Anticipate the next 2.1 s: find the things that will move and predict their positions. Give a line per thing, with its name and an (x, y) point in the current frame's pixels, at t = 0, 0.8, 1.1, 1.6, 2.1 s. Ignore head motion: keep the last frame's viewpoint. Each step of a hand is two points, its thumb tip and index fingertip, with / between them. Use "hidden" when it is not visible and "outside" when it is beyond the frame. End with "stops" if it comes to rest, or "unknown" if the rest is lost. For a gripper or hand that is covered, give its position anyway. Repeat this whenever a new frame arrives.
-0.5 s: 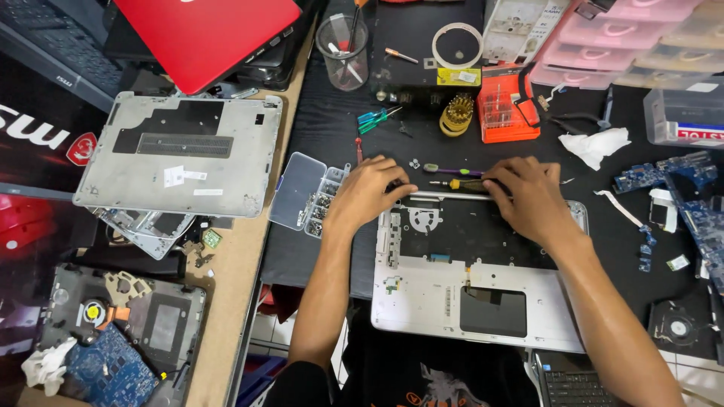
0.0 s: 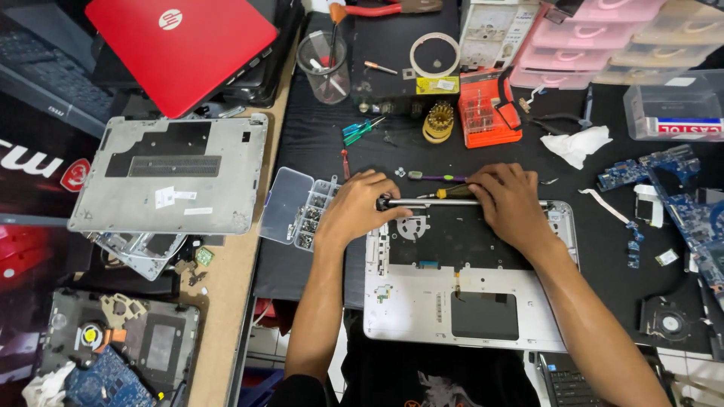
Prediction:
left hand: (408, 212)/(397, 200) (409, 204)/(400, 198) (407, 205)/(399, 200) (396, 200)/(388, 200) (395, 200)/(386, 198)
right hand: (471, 186)/(471, 183) (464, 189)/(471, 182) (468, 185)/(470, 179) (465, 176)/(468, 170) (468, 169)/(471, 173)

